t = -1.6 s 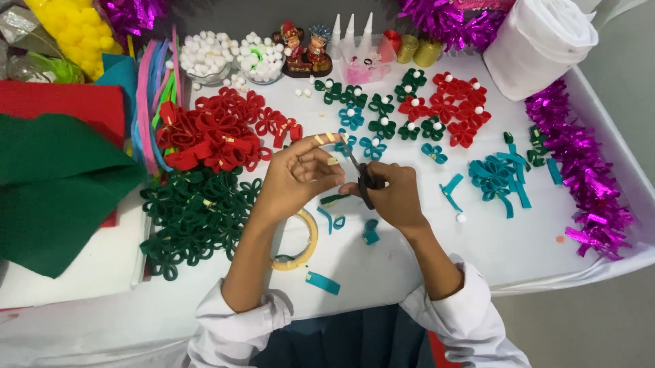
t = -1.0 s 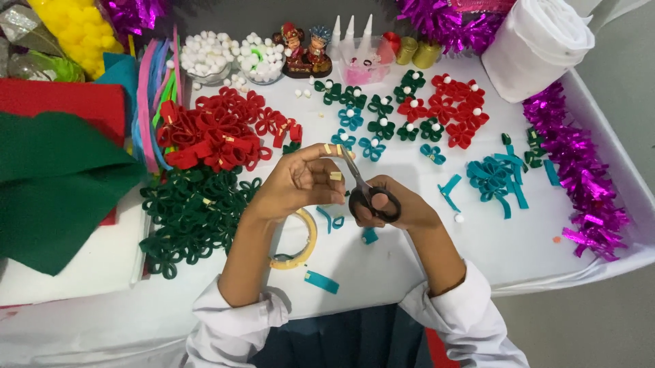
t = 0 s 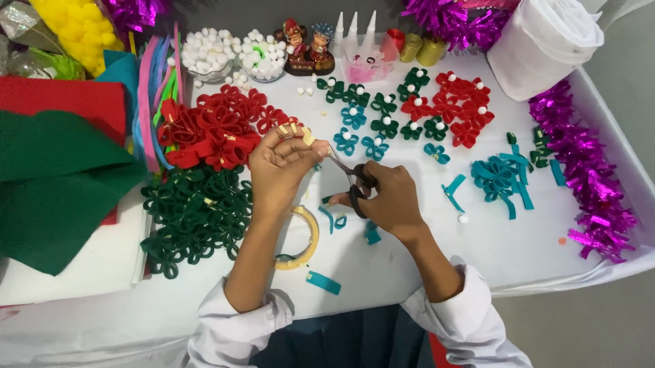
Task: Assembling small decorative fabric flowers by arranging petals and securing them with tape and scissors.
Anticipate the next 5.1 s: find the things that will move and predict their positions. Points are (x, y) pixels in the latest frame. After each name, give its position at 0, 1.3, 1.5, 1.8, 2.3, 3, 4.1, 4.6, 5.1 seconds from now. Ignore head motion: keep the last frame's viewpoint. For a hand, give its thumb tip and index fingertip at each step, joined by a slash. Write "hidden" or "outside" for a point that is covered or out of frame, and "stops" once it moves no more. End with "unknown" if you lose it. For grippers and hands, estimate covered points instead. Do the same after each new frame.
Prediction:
black-handled scissors: (355, 179) (358, 191) (358, 190) (364, 199) (387, 205) (385, 168) (365, 204) stops
teal felt strip: (329, 218) (329, 218) (329, 218) (329, 218) (329, 218) (329, 218) (329, 218) (354, 176) (354, 172)
left hand: (324, 152)/(305, 133) (344, 175)/(341, 135) (346, 183)/(355, 143) (345, 185)/(359, 157) (343, 172)/(340, 144) (321, 148)/(329, 132) (314, 148)/(315, 129) (323, 162)/(314, 114) (352, 183)/(338, 139)
right hand: (344, 190)/(357, 185) (338, 199)/(356, 204) (340, 199)/(354, 207) (344, 209)/(365, 227) (401, 221)/(360, 229) (363, 187)/(374, 164) (331, 208)/(332, 199) (357, 172)/(356, 167) (356, 174)/(357, 168)

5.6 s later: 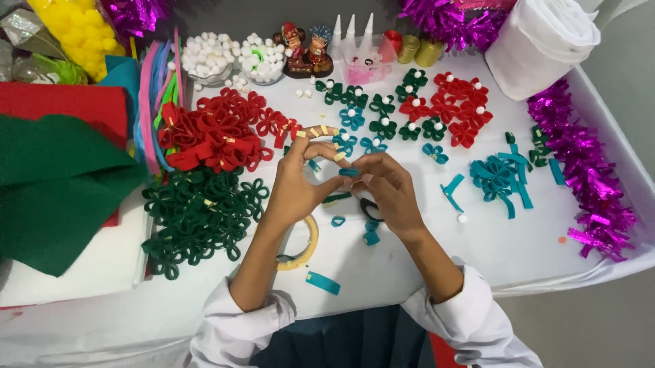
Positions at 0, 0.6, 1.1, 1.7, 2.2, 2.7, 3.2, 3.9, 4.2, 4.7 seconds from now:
teal felt strip: (349, 172) (351, 169) (352, 168) (348, 169) (344, 170) (351, 176) (342, 163) (334, 150) stops
left hand: (343, 180)/(333, 144) (349, 177)/(335, 141) (350, 175)/(335, 140) (348, 174)/(331, 136) (342, 175)/(326, 131) (346, 184)/(332, 141) (340, 170)/(313, 129) (333, 161)/(302, 128) (334, 161)/(303, 130) (339, 165)/(309, 133)
right hand: (363, 172)/(353, 163) (358, 172)/(357, 169) (358, 170)/(358, 165) (357, 171)/(356, 168) (374, 164)/(367, 161) (365, 168)/(364, 166) (366, 153)/(367, 150) (346, 150)/(345, 147) (342, 151)/(342, 147) (343, 150)/(348, 142)

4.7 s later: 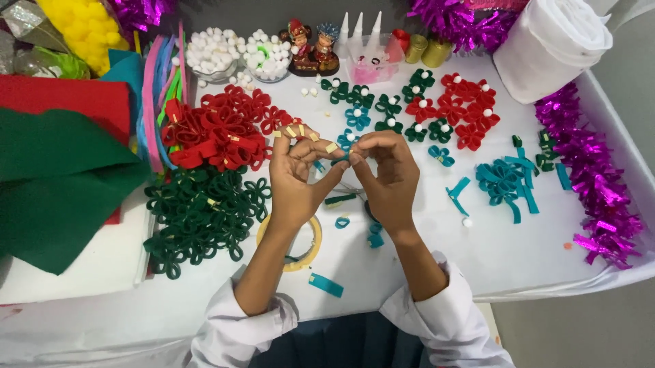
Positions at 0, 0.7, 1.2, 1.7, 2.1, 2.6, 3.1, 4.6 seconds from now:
teal felt strip: (343, 157) (342, 158) (359, 155) (357, 178) (359, 172) stops
left hand: (346, 167)/(317, 134) (343, 163)/(312, 133) (348, 162)/(318, 131) (311, 145)/(301, 129) (320, 145)/(311, 132) (321, 144)/(317, 138) (323, 144)/(319, 139) (327, 152)/(312, 126)
right hand: (351, 153)/(357, 145) (353, 151)/(349, 152) (369, 144)/(367, 147) (362, 170)/(357, 170) (367, 174)/(369, 171) (347, 224)/(342, 216) (349, 219)/(343, 215) (388, 157)/(388, 153)

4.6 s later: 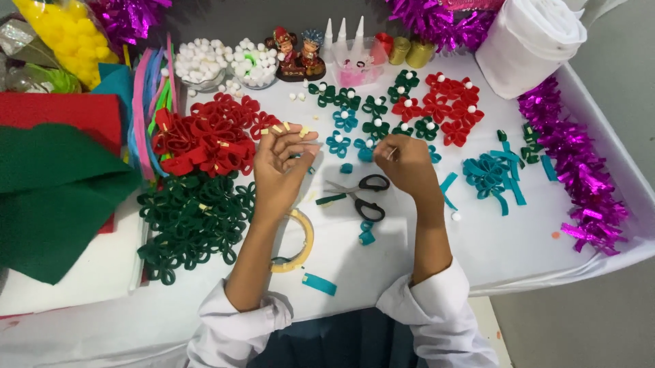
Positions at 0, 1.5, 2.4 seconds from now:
folded teal felt piece: (366, 233) (361, 231) (372, 189)
right hand: (375, 156)/(375, 151) (359, 251)/(357, 225) (368, 203)/(360, 183)

